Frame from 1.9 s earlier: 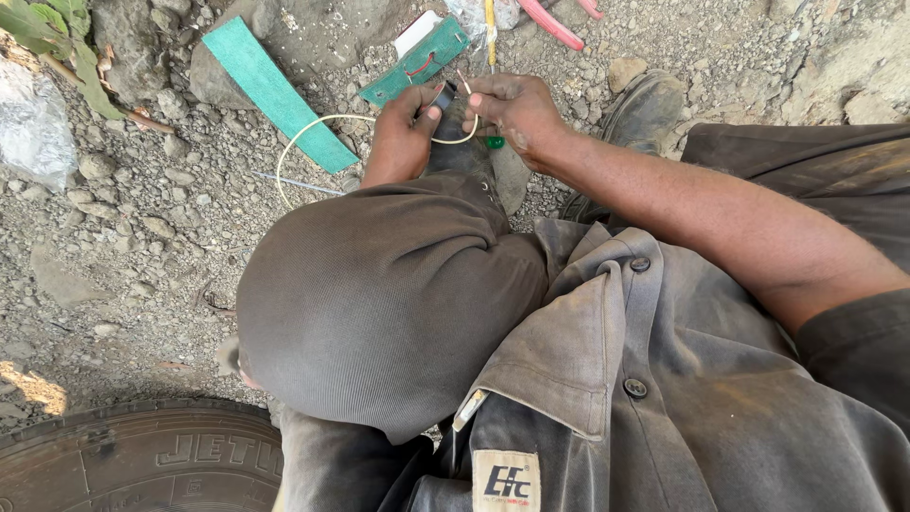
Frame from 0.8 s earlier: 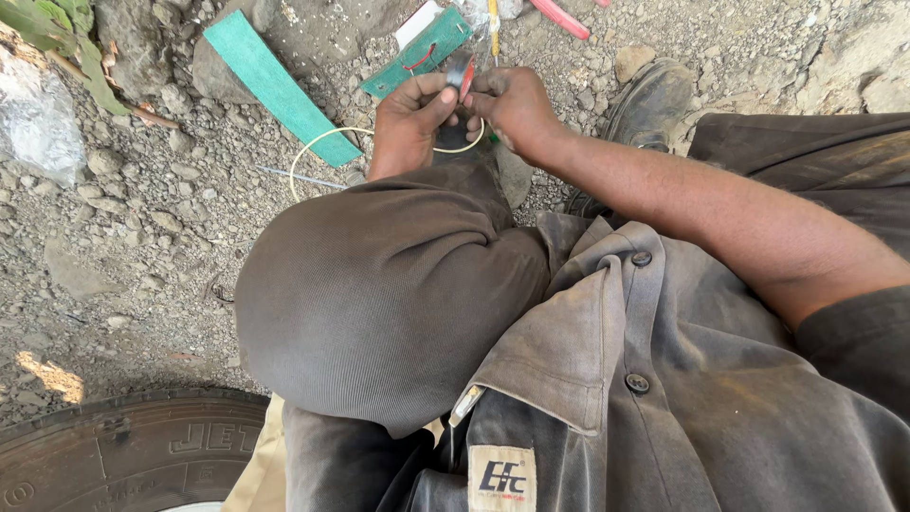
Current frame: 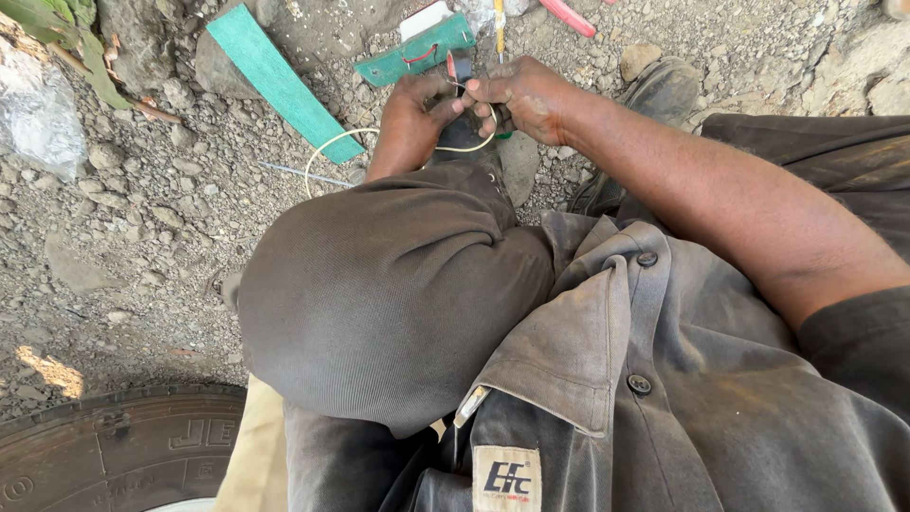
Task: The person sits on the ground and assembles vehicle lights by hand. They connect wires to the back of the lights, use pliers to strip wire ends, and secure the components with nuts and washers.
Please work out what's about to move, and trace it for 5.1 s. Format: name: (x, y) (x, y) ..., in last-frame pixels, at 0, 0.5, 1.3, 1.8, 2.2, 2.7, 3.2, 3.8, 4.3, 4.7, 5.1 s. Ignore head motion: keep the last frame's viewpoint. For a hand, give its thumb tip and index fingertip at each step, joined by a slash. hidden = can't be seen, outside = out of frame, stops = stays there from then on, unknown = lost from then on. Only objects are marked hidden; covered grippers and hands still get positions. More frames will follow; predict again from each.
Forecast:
black electrical tape roll: (459, 65) (451, 106) (447, 75) (455, 56) (445, 74) (449, 56) (452, 67) stops
cream wire: (348, 132) (352, 158) (350, 148) (354, 148) (343, 151) (343, 139) (338, 131) (338, 132) (320, 130) (365, 113) (355, 126)
left hand: (460, 107)/(452, 92) (433, 87)/(448, 99) (434, 77)/(425, 68) (442, 61)/(433, 70) (429, 76)/(424, 80) (434, 62)/(433, 69) (433, 79)/(438, 79) (435, 82)/(441, 86) (444, 77)/(452, 70) (471, 39)/(475, 32) (462, 69)/(462, 79)
right hand: (472, 88)/(470, 102) (474, 85)/(471, 84) (457, 66)/(457, 77) (447, 100)/(452, 111) (463, 73)/(467, 79) (447, 94)/(452, 102) (459, 80)/(461, 89) (442, 89)/(447, 94) (433, 76)/(444, 51) (450, 64)/(445, 31) (458, 64)/(467, 63)

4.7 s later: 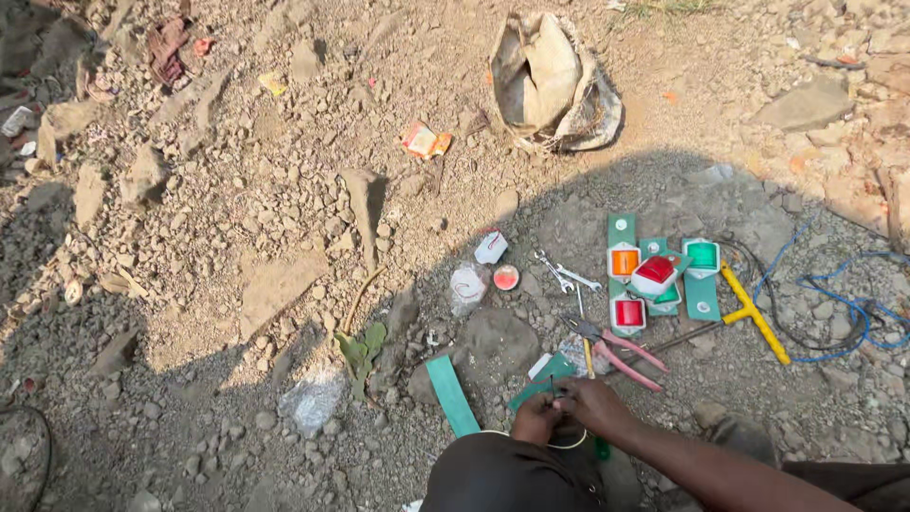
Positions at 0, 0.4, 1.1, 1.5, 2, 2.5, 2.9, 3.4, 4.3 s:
black electrical tape roll: (552, 408) (553, 409) (563, 437) (561, 431) (579, 417) hidden hidden hidden hidden
cream wire: (491, 432) (486, 434) (478, 418) (484, 412) (497, 411) (538, 427) (518, 409) (513, 405) (505, 420)
red light on green strip: (543, 380) (543, 380) (543, 380) (543, 380) (543, 380) (543, 380) (588, 370) (584, 373) (578, 379)
left hand: (569, 391)/(572, 387) (564, 409)/(564, 416) (563, 452)/(551, 456) (560, 441)/(556, 417) (590, 421)/(583, 420) (577, 334)/(555, 317) (566, 449)/(557, 429) (578, 436)/(573, 425) (552, 439)/(545, 431)
right hand: (555, 405)/(552, 385) (561, 406)/(568, 405) (562, 403)/(570, 407) (557, 404)/(564, 410) (572, 400)/(575, 405) (579, 404)/(584, 412) (591, 368)/(590, 374) (596, 366)/(595, 373) unknown

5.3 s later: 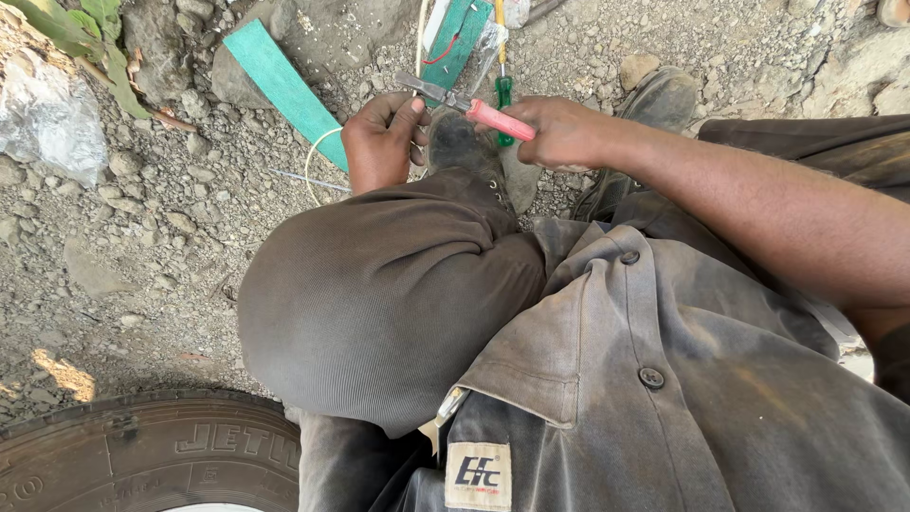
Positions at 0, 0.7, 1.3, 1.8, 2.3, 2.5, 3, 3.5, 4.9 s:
cream wire: (330, 132) (322, 127) (342, 20) outside outside stops
red light on green strip: (454, 43) (454, 43) (454, 43) (454, 43) (454, 43) (454, 43) (454, 43) (431, 62) (424, 56)
pink-handled pliers: (466, 105) (447, 111) (452, 122) (465, 104) (467, 101) (466, 98) (539, 37) (523, 4) (460, 13)
left hand: (419, 101)/(423, 104) (397, 100)/(401, 107) (308, 88)/(321, 116) (270, 22)/(305, 57) (331, 173)/(331, 164) (383, 21)/outside outside outside outside/(395, 3)
right hand: (526, 158)/(493, 123) (473, 152)/(489, 121) (472, 177)/(477, 181) (480, 160)/(486, 164) (481, 158)/(486, 154) (484, 156)/(482, 152) (531, 101)/(514, 77) (530, 106)/(516, 32) (509, 86)/(486, 82)

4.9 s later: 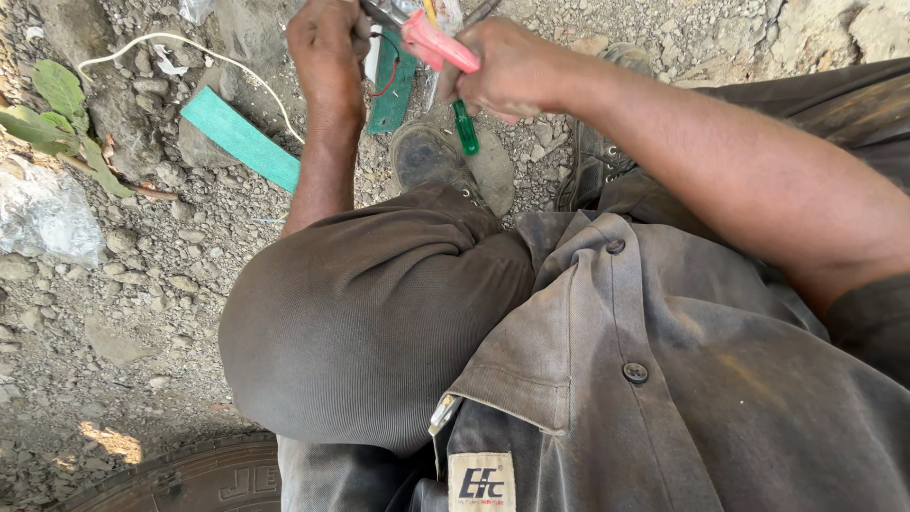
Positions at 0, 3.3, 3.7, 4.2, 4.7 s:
red light on green strip: (391, 82) (365, 62) (360, 60) (346, 63) (334, 73)
pink-handled pliers: (418, 34) (503, 26) stops
left hand: outside/(359, 34) (317, 12)/(316, 55) (321, 3)/(321, 52) (330, 4)/(335, 25) outside/(318, 7)
right hand: (482, 91)/(460, 91) outside outside unknown

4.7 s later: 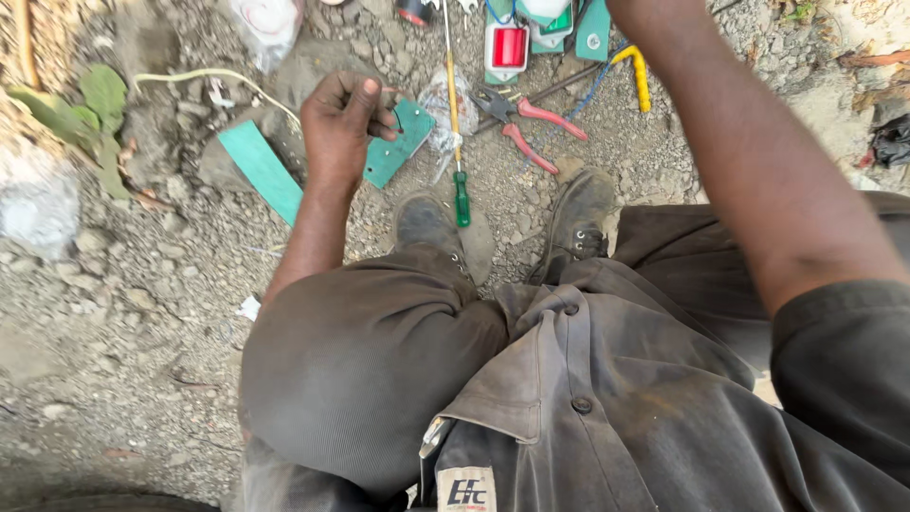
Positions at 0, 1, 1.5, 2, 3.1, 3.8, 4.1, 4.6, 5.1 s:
red light on green strip: (398, 142) (389, 136) (382, 151) (387, 135) (384, 158) hidden hidden hidden (414, 158)
black and blue wires: (590, 88) outside outside outside outside (614, 32) (610, 39) (607, 39) (599, 64)
left hand: (372, 79)/(375, 91) (411, 79)/(417, 80) (416, 87)/(413, 85) (427, 84)/(421, 78) (428, 103)/(430, 93) (445, 115)/(439, 76) (437, 108)/(445, 87) (428, 95)/(434, 101) (434, 95)/(430, 96)
right hand: (619, 37)/outside (428, 73)/(419, 61) (442, 67)/(450, 92) (449, 69)/(457, 82) (449, 83)/(446, 107) (449, 93)/(446, 97) (449, 100)/(449, 101) (441, 110)/(448, 97) (441, 109)/(440, 107)

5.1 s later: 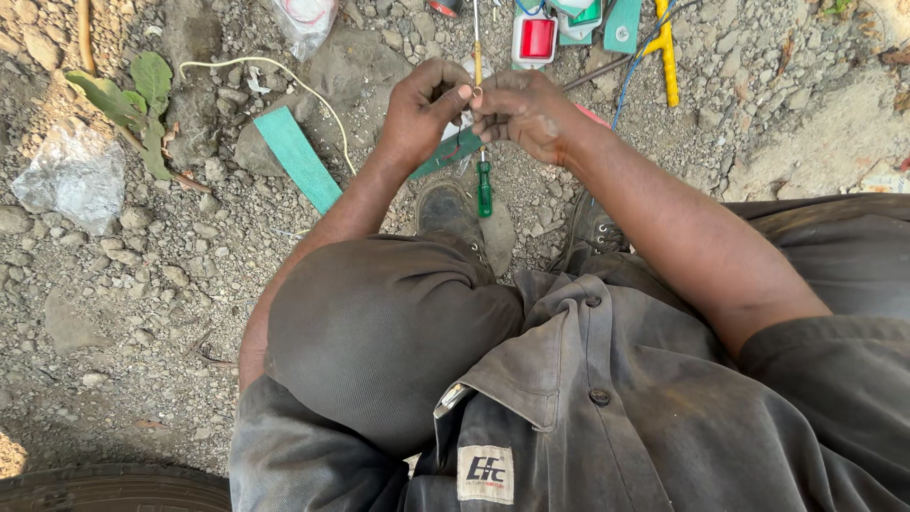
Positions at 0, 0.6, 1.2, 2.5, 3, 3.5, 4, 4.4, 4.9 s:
red light on green strip: (446, 151) (435, 132) (426, 117) (397, 130) stops
green-handled screwdriver: (479, 100) (479, 100) (483, 128) (542, 178) stops
black and blue wires: (640, 54) (626, 80) (620, 101) stops
clear plastic bag of fasteners: (466, 121) (466, 121) (466, 121) (477, 107) (467, 112) (467, 118) (459, 110) (465, 94) (465, 100)
left hand: (469, 88)/(465, 89) (461, 100)/(463, 94) (433, 164)/(390, 111) (466, 143)/(464, 134) (447, 128)/(448, 119) (454, 126)/(455, 117) (464, 146)/(467, 138) (482, 112)/(473, 112) (483, 119)/(469, 108)
right hand: (475, 102)/(474, 100) (476, 110)/(481, 108) (470, 156)/(488, 150) (478, 167)/(478, 155) (473, 122)/(480, 113) (492, 114)/(495, 107) (479, 112)/(493, 108) (493, 104)/(504, 102) (501, 106)/(506, 96)

